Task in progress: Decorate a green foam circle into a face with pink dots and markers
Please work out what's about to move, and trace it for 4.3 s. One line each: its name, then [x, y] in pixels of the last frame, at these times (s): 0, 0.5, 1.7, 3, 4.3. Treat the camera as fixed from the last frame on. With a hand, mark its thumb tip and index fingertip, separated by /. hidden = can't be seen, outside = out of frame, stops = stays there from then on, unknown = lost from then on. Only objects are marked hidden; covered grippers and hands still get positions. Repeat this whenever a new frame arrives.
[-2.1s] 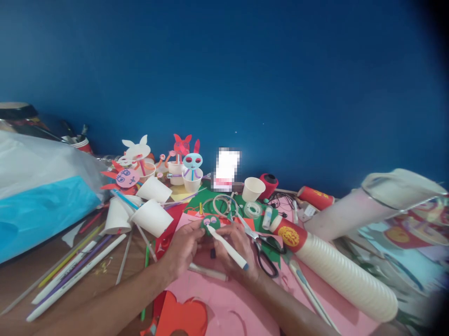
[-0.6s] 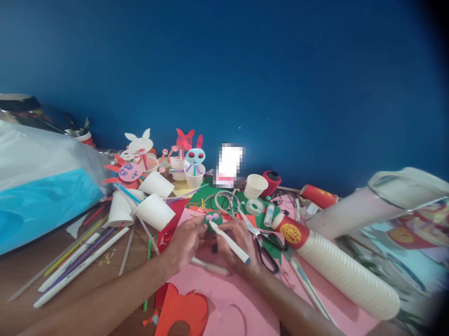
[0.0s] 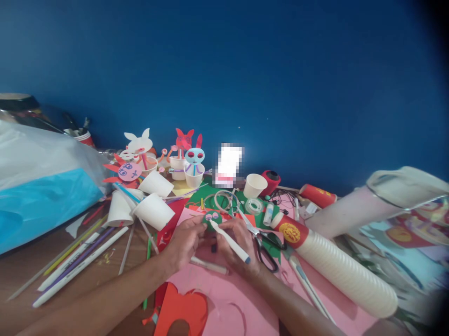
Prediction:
white marker with blue end: [231, 243] [232, 242] [233, 243] [233, 245] [237, 235]
right hand: [222, 236]/[220, 230] [224, 236]/[221, 229] [224, 236]/[222, 230] [224, 237]/[221, 232] [228, 229]/[229, 219]

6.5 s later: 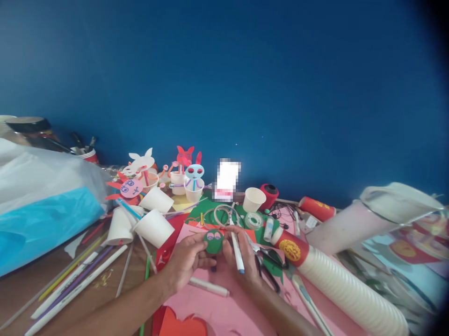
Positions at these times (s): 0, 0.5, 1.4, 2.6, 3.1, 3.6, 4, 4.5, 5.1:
green foam circle with pink eyes: [214, 243] [214, 243] [216, 239] [214, 241] [214, 240] [214, 241] [218, 237] [205, 238] [202, 236]

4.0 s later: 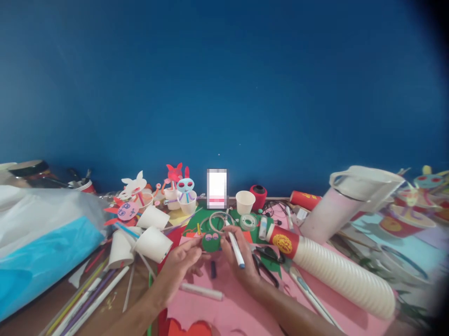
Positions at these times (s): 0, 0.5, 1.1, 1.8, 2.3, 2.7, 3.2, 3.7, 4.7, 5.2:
green foam circle with pink eyes: [211, 243] [200, 246] [198, 245] [201, 247] stops
white marker with blue end: [236, 250] [233, 254] [231, 259] [228, 266] stops
left hand: [202, 247]/[206, 237] [202, 251]/[207, 247] [199, 250]/[205, 246] [202, 250]/[209, 248] [203, 250]/[210, 248] [202, 252]/[210, 249] stops
right hand: [225, 241]/[225, 231] [220, 245]/[219, 238] [218, 250]/[216, 243] [214, 260]/[213, 259] [213, 260]/[212, 259] [213, 261]/[212, 259] [214, 261]/[209, 253] [212, 262]/[211, 260] stops

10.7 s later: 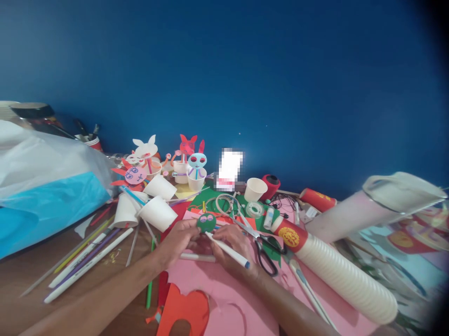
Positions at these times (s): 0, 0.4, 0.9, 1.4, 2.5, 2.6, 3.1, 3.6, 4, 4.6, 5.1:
right hand: [215, 242]/[214, 240] [214, 242]/[213, 241] [215, 241]/[213, 240] [216, 240]/[214, 240] [221, 239]/[218, 237] [221, 238]/[219, 237] [221, 237]/[222, 232] [218, 246]/[215, 237] [219, 240]/[219, 231] [219, 246]/[216, 241] [219, 244]/[216, 239]

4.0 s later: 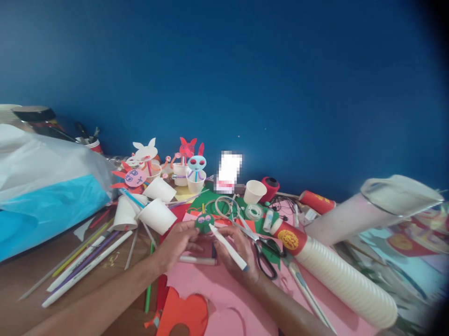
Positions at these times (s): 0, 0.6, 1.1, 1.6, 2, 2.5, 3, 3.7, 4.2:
white marker with blue end: [229, 248] [227, 255] [227, 255] [226, 254] [225, 254] [226, 255] [221, 270] [225, 272] [235, 245]
right hand: [218, 243]/[218, 235] [218, 249]/[215, 244] [218, 247]/[215, 242] [217, 247]/[215, 243] [218, 248]/[214, 243] [218, 248]/[214, 243] [215, 258]/[210, 254] [215, 263]/[209, 260] [225, 240]/[226, 228]

